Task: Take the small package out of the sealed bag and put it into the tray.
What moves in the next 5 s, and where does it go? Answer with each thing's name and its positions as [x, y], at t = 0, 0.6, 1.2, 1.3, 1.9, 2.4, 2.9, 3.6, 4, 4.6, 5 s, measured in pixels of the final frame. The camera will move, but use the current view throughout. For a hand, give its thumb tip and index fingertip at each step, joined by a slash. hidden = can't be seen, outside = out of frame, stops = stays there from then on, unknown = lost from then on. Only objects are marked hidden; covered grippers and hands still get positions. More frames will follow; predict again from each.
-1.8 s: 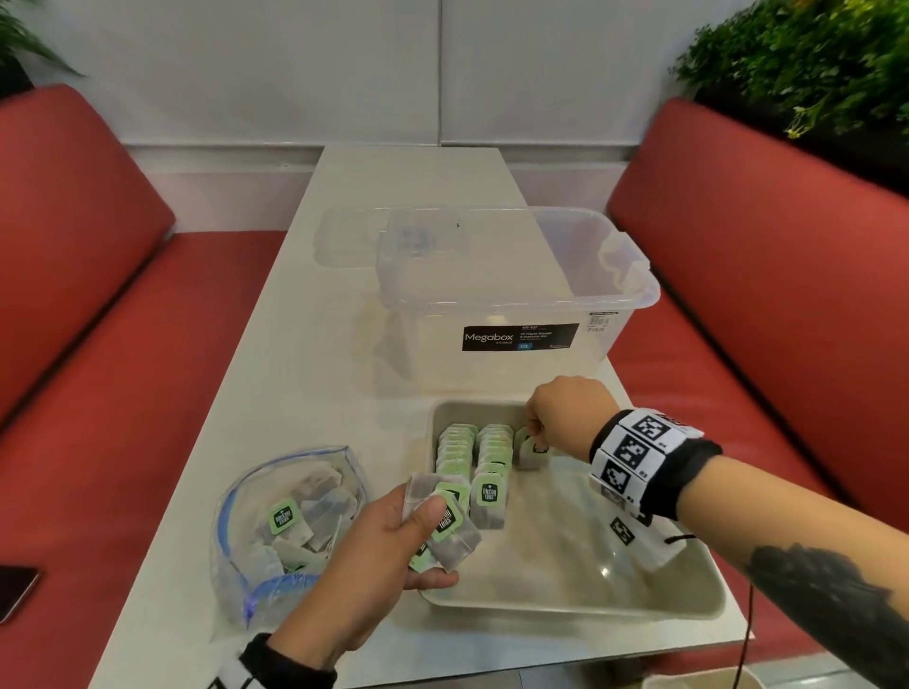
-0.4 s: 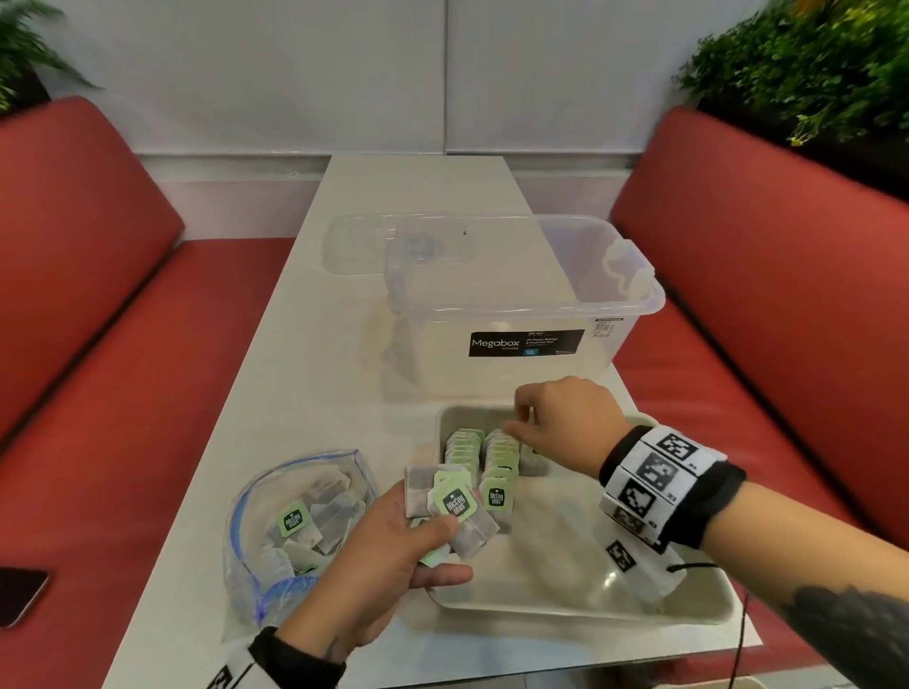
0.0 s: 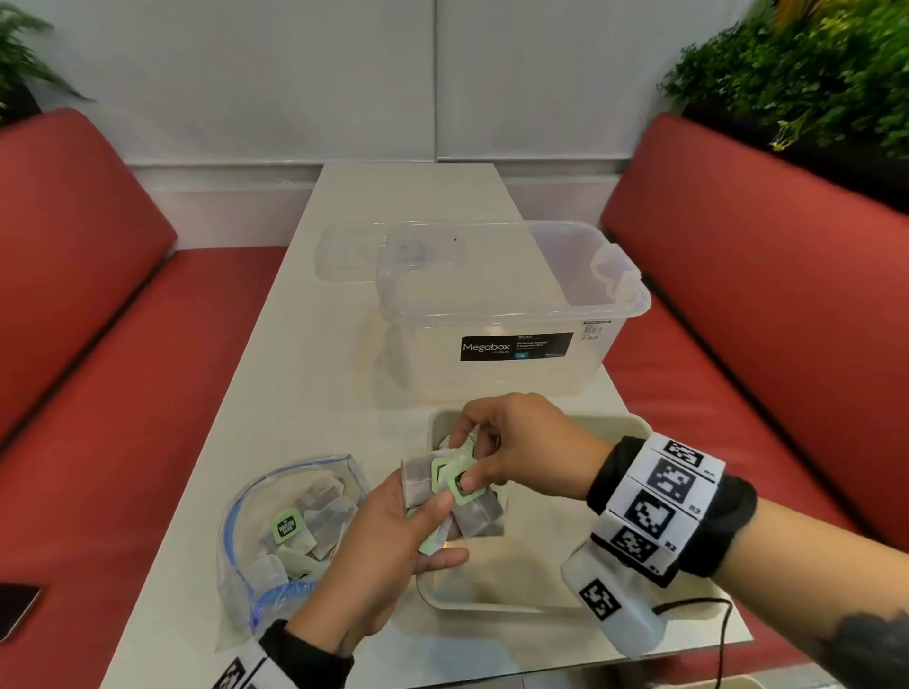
green-tagged tea bag: [472, 494] [527, 450] [530, 459] [528, 460] [531, 468] [531, 468] [531, 468] [531, 468] hidden hidden hidden
green-tagged tea bag: hidden [441, 482] [441, 484] [440, 485] [445, 474] [442, 452] [469, 420] [500, 447] [536, 458] [529, 474] [530, 472]
green-tagged tea bag: [425, 490] [428, 504] [427, 506] [425, 506] [433, 508] [438, 504] [447, 508] [489, 488] [478, 495] [472, 502] [453, 470]
left hand: [449, 490]/[456, 460] [443, 493]/[453, 467] [442, 498]/[450, 473] [442, 497]/[450, 472] [443, 485]/[456, 460] [442, 462]/[454, 439] [455, 484]/[472, 482] [493, 466]/[514, 461] [478, 474]/[499, 473] [474, 482]/[492, 478] [444, 445]/[453, 435]
right hand: [456, 489]/[452, 452] [531, 426]/[524, 425] [539, 438]/[532, 445] [534, 434]/[529, 439] [509, 417]/[513, 417] [460, 451]/[477, 454] [492, 398]/[487, 399] [499, 432]/[494, 428] [544, 439]/[538, 440] [539, 442]/[538, 447] [525, 449]/[521, 441]

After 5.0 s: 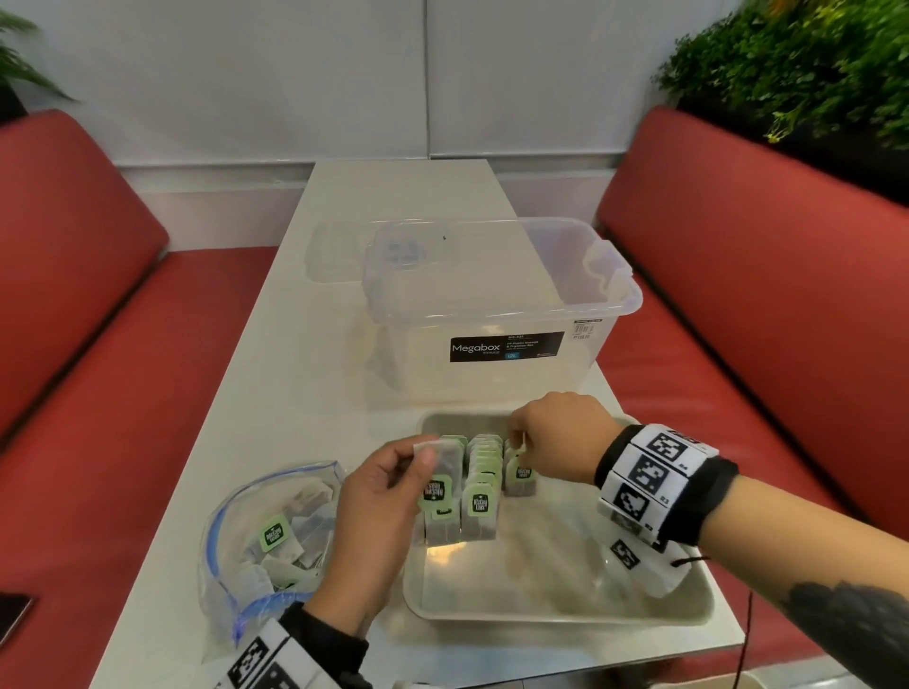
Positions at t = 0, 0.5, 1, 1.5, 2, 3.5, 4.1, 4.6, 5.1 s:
green-tagged tea bag: [439, 476] [454, 448] [476, 460] [506, 462] [524, 483] [518, 478] stops
green-tagged tea bag: hidden hidden hidden hidden hidden hidden hidden [256, 568] [283, 497]
left hand: [429, 450]/[439, 440] [455, 468]/[443, 443] [478, 445]/[488, 449] [487, 484]/[492, 454] [439, 540]/[456, 523] [292, 533]/[316, 530] [239, 603]/[242, 506] [223, 581]/[229, 493] [212, 493]/[206, 456]
right hand: [515, 452]/[511, 443] [462, 424]/[471, 426] [463, 423]/[464, 428] [511, 443]/[504, 440] [536, 466]/[534, 465] [468, 479]/[453, 465] [260, 587]/[278, 569] [271, 558]/[272, 561] [273, 488]/[280, 477]

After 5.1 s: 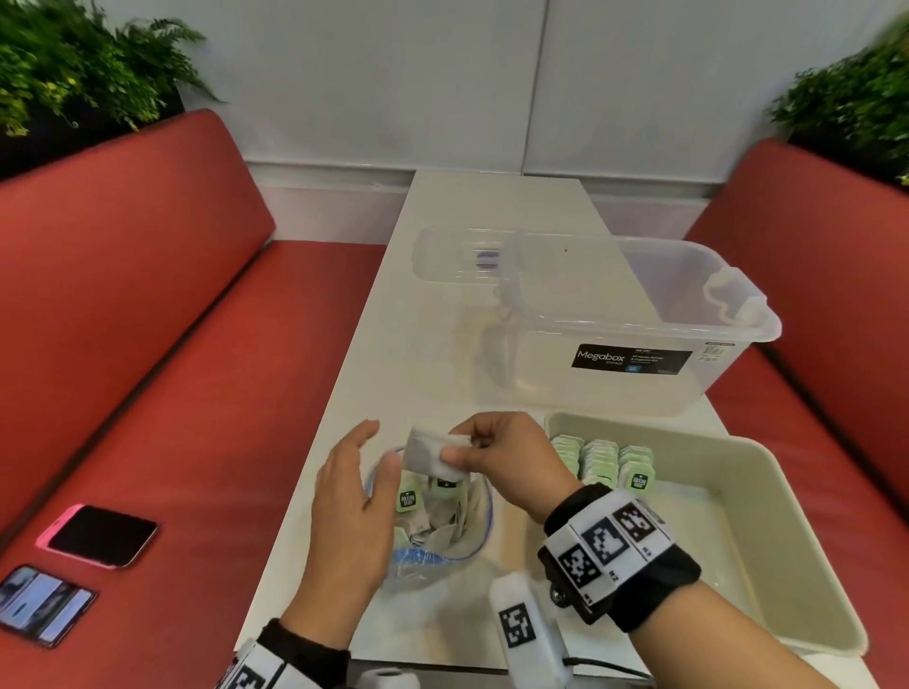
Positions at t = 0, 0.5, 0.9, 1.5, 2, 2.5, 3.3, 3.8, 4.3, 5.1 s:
green-tagged tea bag: [443, 463] [445, 446] [515, 439] [599, 422] [630, 429] [653, 460] [644, 495] [657, 492] [675, 493] hidden
green-tagged tea bag: [432, 453] [433, 442] [454, 466] [567, 495] [595, 489] [614, 511] [593, 520] [580, 495] [608, 454] [655, 495]
left hand: [400, 447]/[387, 416] [416, 435]/[414, 416] [446, 445]/[461, 413] [574, 482]/[585, 438] [601, 466]/[619, 426] [612, 491]/[650, 460] [592, 501]/[619, 474] [572, 477]/[584, 451] [599, 446]/[608, 452] [610, 499]/[619, 470]
right hand: [435, 454]/[442, 445] [451, 481]/[450, 425] [522, 419]/[489, 419] [569, 395]/[569, 388] [604, 396]/[605, 392] [636, 441]/[632, 437] [648, 475]/[644, 477] [654, 471]/[649, 452] [610, 443]/[621, 432] [659, 472]/[655, 472]

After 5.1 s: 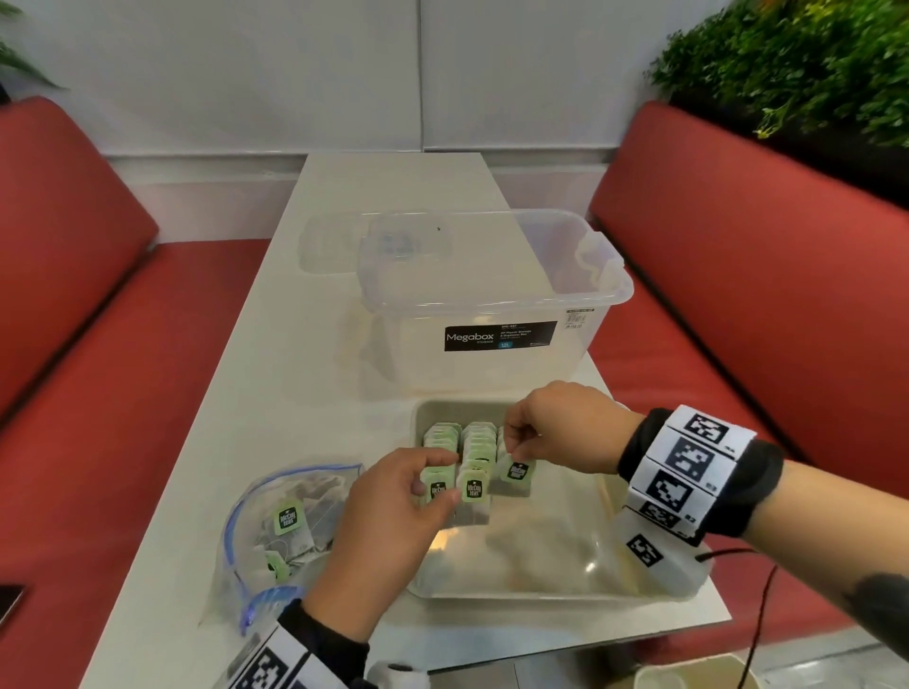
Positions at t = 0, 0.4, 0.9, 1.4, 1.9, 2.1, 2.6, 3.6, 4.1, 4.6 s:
green-tagged tea bag: hidden hidden hidden hidden hidden hidden hidden [291, 498] [308, 460] [366, 419]
green-tagged tea bag: hidden hidden hidden hidden hidden hidden hidden [270, 527] [270, 501] [315, 480]
left hand: [460, 489]/[463, 459] [458, 540]/[458, 505] [481, 616]/[459, 562] [478, 603]/[466, 557] [252, 558]/[269, 518] [222, 577]/[246, 492] [215, 589]/[260, 492] [242, 541]/[252, 470] [302, 501]/[289, 470] [331, 481]/[336, 472]
right hand: [515, 451]/[512, 452] [518, 455]/[514, 459] [538, 503]/[507, 497] [538, 512]/[503, 498] [375, 492]/[373, 491] [294, 541]/[292, 542] [272, 545]/[281, 529] [273, 507]/[289, 498] [287, 485]/[307, 473] [372, 408]/[364, 401]

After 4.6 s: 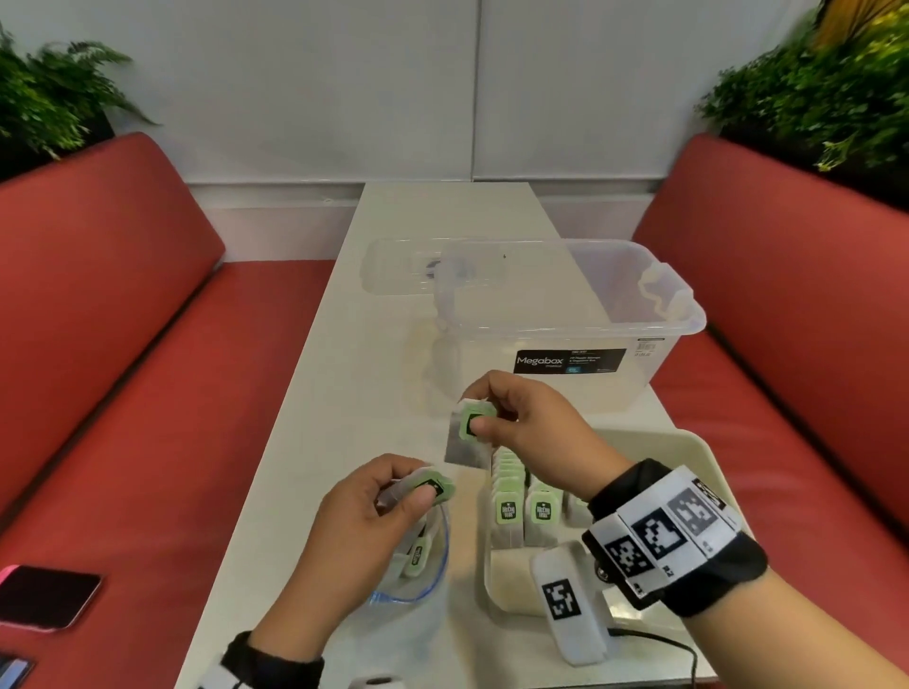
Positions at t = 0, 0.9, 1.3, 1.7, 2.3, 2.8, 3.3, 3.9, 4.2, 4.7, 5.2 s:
green-tagged tea bag: [470, 433] [563, 451] [596, 505] [590, 510] [580, 505] [582, 523] stops
green-tagged tea bag: [418, 489] [519, 473] [506, 498] [504, 509] [526, 522] [506, 472] [543, 443] [560, 454] [570, 461] [583, 466] [601, 465]
left hand: [431, 491]/[438, 482] [536, 480]/[538, 474] [523, 505]/[520, 486] [522, 517]/[518, 502] [539, 535]/[540, 514] [512, 470]/[503, 454] [511, 425]/[527, 428] [527, 446]/[536, 454] [535, 447]/[545, 456] [545, 442]/[553, 451] [557, 438]/[573, 449]
right hand: [467, 424]/[466, 417] [565, 448]/[569, 434] [605, 497]/[599, 490] [595, 498]/[593, 478] [614, 527]/[574, 527] [563, 502]/[553, 475] [537, 461]/[542, 455] [548, 474]/[555, 459] [550, 475]/[564, 456] [562, 479]/[566, 469] [558, 472]/[577, 463]

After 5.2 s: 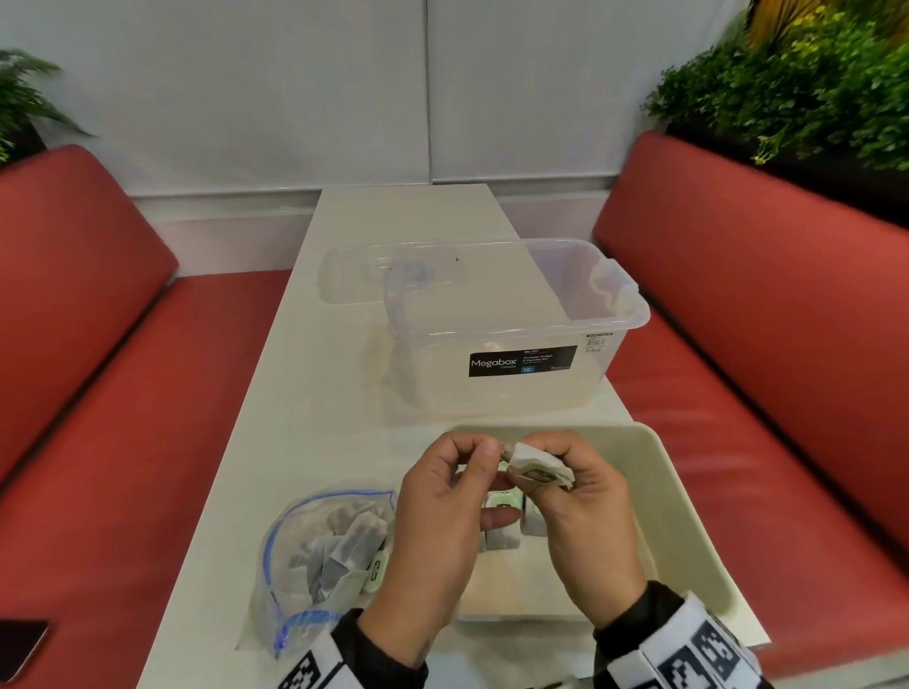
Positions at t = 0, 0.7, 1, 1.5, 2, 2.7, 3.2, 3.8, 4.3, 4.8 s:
green-tagged tea bag: [538, 466] [543, 457] [541, 455] [539, 457] [531, 465] [513, 455] [500, 453] [509, 450] [549, 456] [554, 446]
left hand: [495, 442]/[511, 453] [498, 445]/[519, 456] [506, 456]/[520, 464] [500, 458]/[519, 439] [499, 456]/[521, 462] [482, 458]/[507, 454] [481, 434]/[486, 439] [484, 430]/[490, 436] [535, 457]/[527, 413] [532, 456]/[525, 420]
right hand: [501, 476]/[513, 467] [502, 485]/[503, 458] [517, 481]/[511, 457] [524, 481]/[506, 469] [519, 491]/[501, 477] [502, 479]/[518, 475] [522, 468]/[518, 463] [528, 470]/[529, 438] [527, 492]/[536, 438] [551, 434]/[551, 410]

